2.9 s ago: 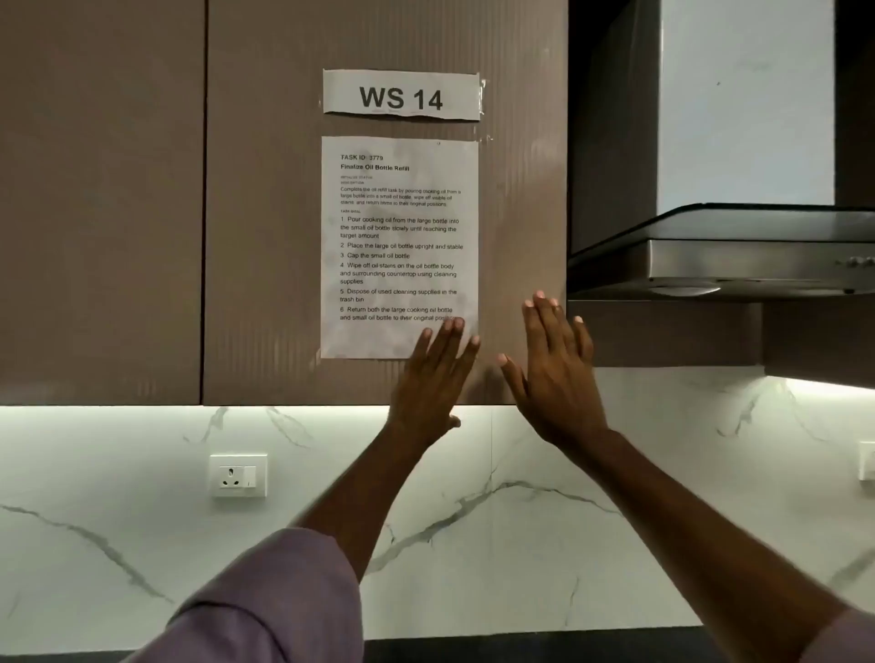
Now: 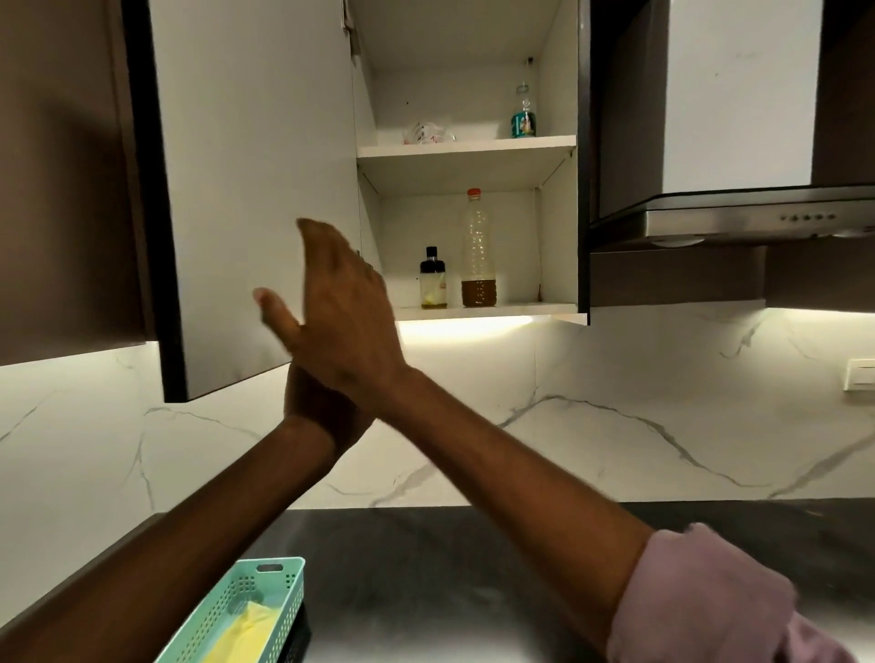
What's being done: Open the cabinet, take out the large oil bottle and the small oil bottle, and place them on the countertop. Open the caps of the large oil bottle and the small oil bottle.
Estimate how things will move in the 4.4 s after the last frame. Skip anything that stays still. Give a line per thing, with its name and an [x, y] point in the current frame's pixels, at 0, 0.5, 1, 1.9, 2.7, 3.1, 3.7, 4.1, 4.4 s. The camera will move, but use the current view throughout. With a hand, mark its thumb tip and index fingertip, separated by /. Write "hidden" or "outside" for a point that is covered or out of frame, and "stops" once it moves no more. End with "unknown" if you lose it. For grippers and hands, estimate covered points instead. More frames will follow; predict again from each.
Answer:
large clear plastic oil bottle: [477, 253] [477, 253] [477, 253] [485, 250] [490, 453] [474, 540] [479, 552] [479, 541] [479, 539]
small glass oil bottle: [432, 284] [432, 284] [432, 284] [448, 273] [449, 496] [432, 589] [430, 598] [427, 586] [427, 586]
red bottle cap: [474, 193] [474, 193] [474, 193] [486, 183] [486, 400] [473, 495] [482, 514] [479, 505] [478, 501]
black spouted bottle cap: [432, 258] [432, 258] [432, 258] [445, 240] [448, 466] [430, 557] [428, 576] [429, 566] [429, 564]
right hand: [259, 285]/[305, 218] [471, 273]/[504, 248] [468, 259]/[495, 242] [476, 228]/[478, 232] [479, 467]/[491, 450] [463, 549]/[479, 531] [468, 563]/[484, 541] [488, 512]/[506, 493] [470, 500]/[464, 481]

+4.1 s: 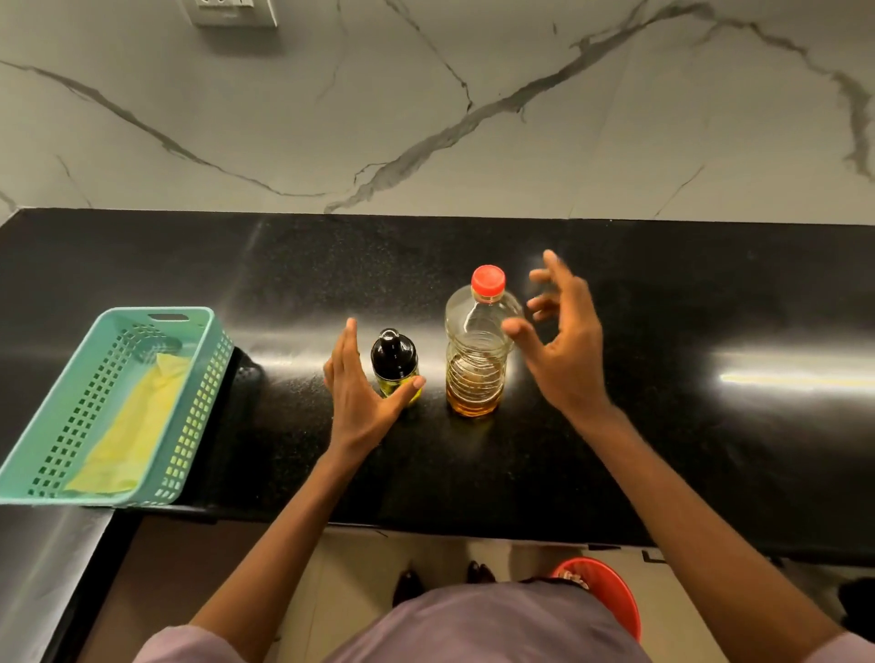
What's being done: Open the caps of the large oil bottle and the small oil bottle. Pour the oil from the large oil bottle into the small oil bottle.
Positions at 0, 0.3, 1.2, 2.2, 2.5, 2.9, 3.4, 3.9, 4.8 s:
large clear plastic oil bottle: [480, 349] [481, 355] [480, 347] [480, 347] [480, 347] [480, 347] [480, 347] [477, 349] [515, 335]
red bottle cap: [488, 280] [488, 278] [527, 409] [514, 419] stops
black spouted bottle cap: [392, 350] [393, 350] [395, 351] [342, 374] [315, 402] [326, 407] stops
left hand: [423, 377]/[355, 320] [499, 313]/[465, 268] [407, 348]/[375, 322] [322, 360]/[355, 377] [297, 380]/[328, 397] [267, 414]/[284, 427] [300, 396]/[282, 385] [423, 369]/[380, 328] [420, 369]/[389, 332]
right hand: [507, 309]/[547, 252] [470, 283]/[460, 233] [524, 415]/[525, 410] [331, 420]/[354, 342] [301, 417]/[303, 369] [315, 426]/[324, 381] [364, 453]/[391, 416] [454, 362]/[504, 297] [470, 362]/[460, 289]

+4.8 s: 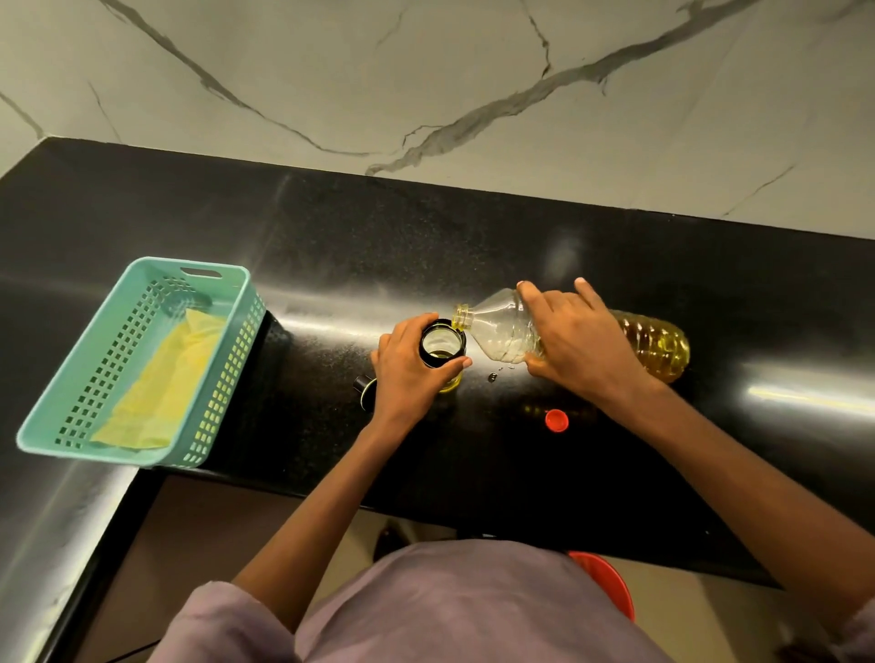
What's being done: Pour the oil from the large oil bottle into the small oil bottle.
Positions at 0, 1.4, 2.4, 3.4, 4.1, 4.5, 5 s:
large clear plastic oil bottle: [574, 335] [598, 319] [601, 314] [601, 315] [573, 320] [544, 308] [553, 309]
right hand: [522, 358]/[522, 279] [536, 348]/[510, 275] [538, 343]/[510, 271] [540, 344]/[511, 272] [516, 345]/[510, 262] [501, 326]/[545, 234] [525, 311]/[588, 252]

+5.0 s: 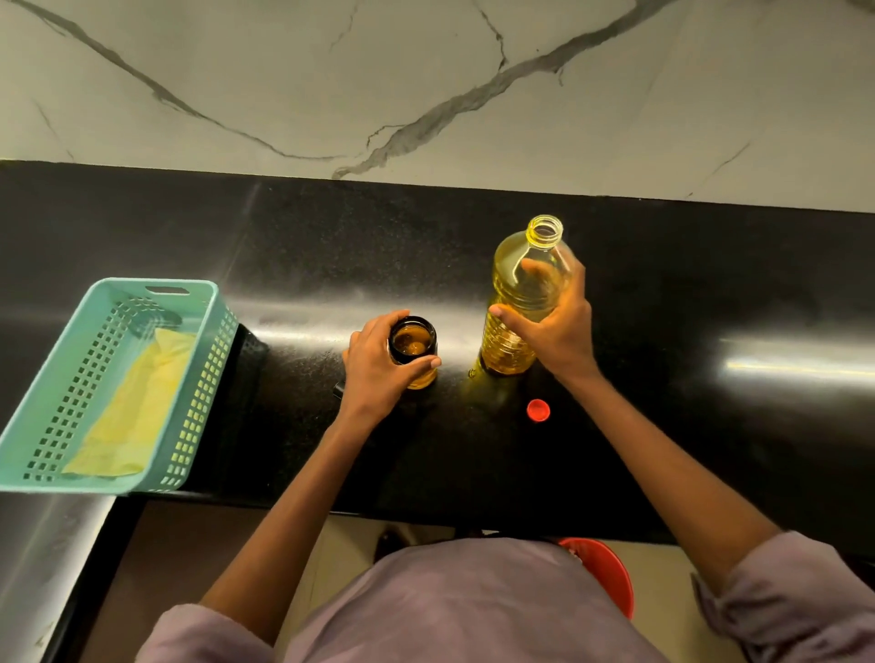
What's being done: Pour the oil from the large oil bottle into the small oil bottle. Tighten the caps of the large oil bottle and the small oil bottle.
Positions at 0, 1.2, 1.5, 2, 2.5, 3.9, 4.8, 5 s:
red bottle cap: [539, 410] [623, 209] [559, 228] stops
black spouted bottle cap: [340, 391] [340, 391] [340, 391] [340, 391] [340, 391] [354, 397] [412, 319] [405, 335]
left hand: [437, 360]/[407, 314] [570, 258]/[548, 220] [564, 255]/[542, 224] [567, 256]/[543, 225] [567, 259]/[540, 224] [365, 394]/[352, 376] [401, 343]/[384, 300] [418, 363]/[396, 316]
right hand: [495, 305]/[553, 242] [617, 205]/[633, 180] [551, 238]/[561, 211] [541, 231]/[550, 193] [538, 221]/[566, 194] [372, 374]/[382, 354] [416, 316]/[398, 292] [417, 329]/[391, 307]

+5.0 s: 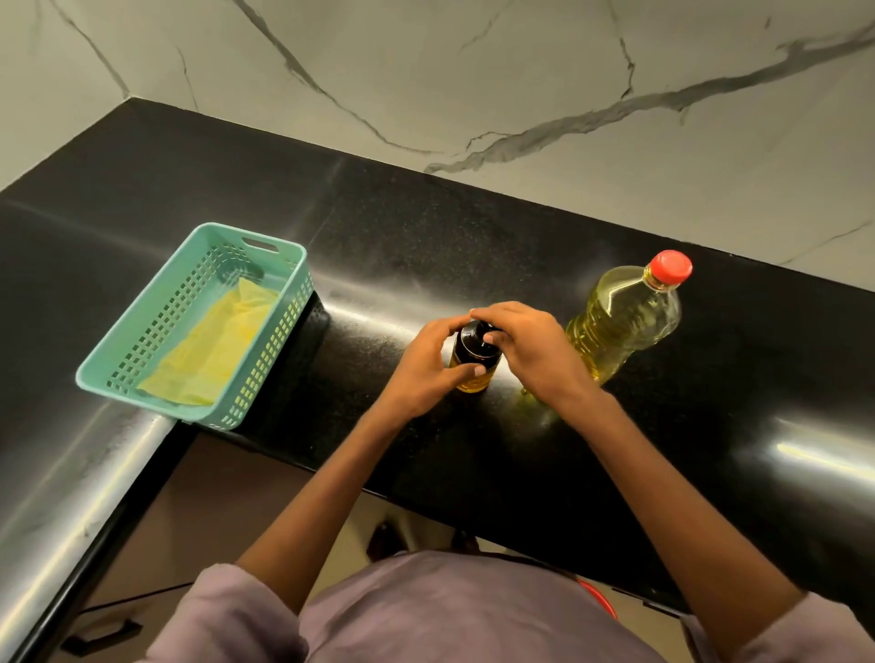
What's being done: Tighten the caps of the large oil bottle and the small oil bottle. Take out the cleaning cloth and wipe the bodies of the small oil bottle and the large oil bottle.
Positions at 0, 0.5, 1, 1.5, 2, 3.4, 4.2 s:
small glass oil bottle: [473, 366] [473, 366] [447, 363] stops
yellow cleaning cloth: [209, 347] [209, 347] [209, 347] [209, 347] [200, 339] [156, 340] [152, 354]
left hand: [482, 368]/[471, 318] [487, 364]/[473, 319] [334, 313]/[329, 299] [239, 337]/[229, 332] [235, 352]/[237, 361] [147, 293]/[154, 295] [160, 302]/[164, 309]
right hand: [492, 335]/[472, 308] [468, 325]/[489, 320] [364, 322]/[396, 288] [250, 315]/[267, 292] [245, 311]/[264, 286] [154, 308]/[180, 314] [185, 302]/[179, 314]

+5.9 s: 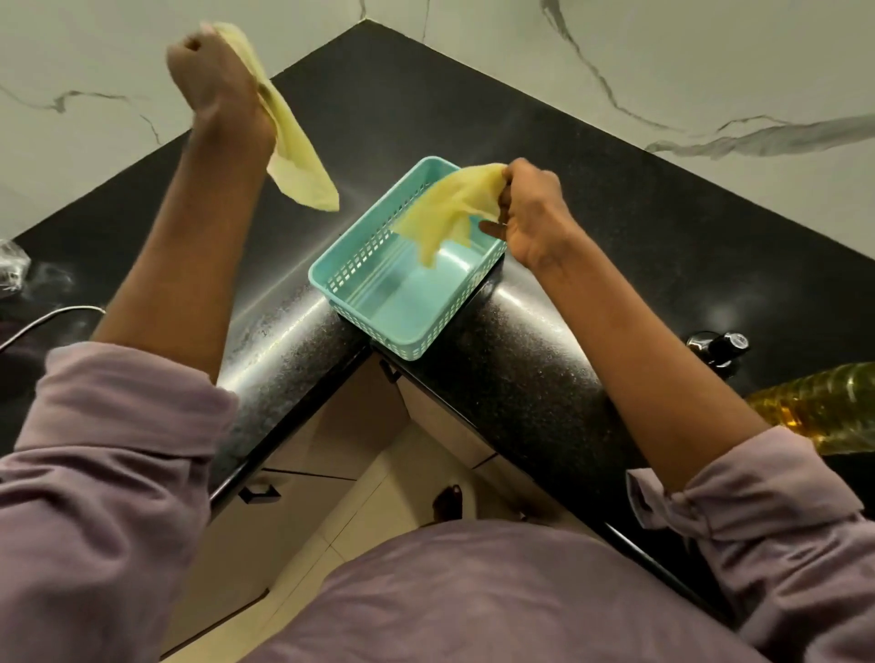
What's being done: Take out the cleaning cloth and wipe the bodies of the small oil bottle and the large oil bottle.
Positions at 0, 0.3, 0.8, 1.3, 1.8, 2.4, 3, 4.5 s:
yellow cleaning cloth: [284, 130] [318, 145] [351, 172] [474, 308] [657, 455] outside [715, 489] [696, 456]
yellow cleaning cloth: [448, 208] [458, 181] [432, 267] stops
left hand: outside [257, 55]/[274, 66] [335, 86]/[349, 94] [479, 243]/[506, 256] [621, 442]/[621, 399] [743, 551]/[780, 568] [703, 448]/[757, 468] [742, 414]/[719, 397]
right hand: [504, 176]/[490, 177] [488, 139]/[472, 144] [413, 250]/[415, 263] [519, 307]/[484, 296] [705, 383]/[693, 389] [872, 563]/[833, 555] [828, 432]/[832, 437] [745, 486]/[746, 456]

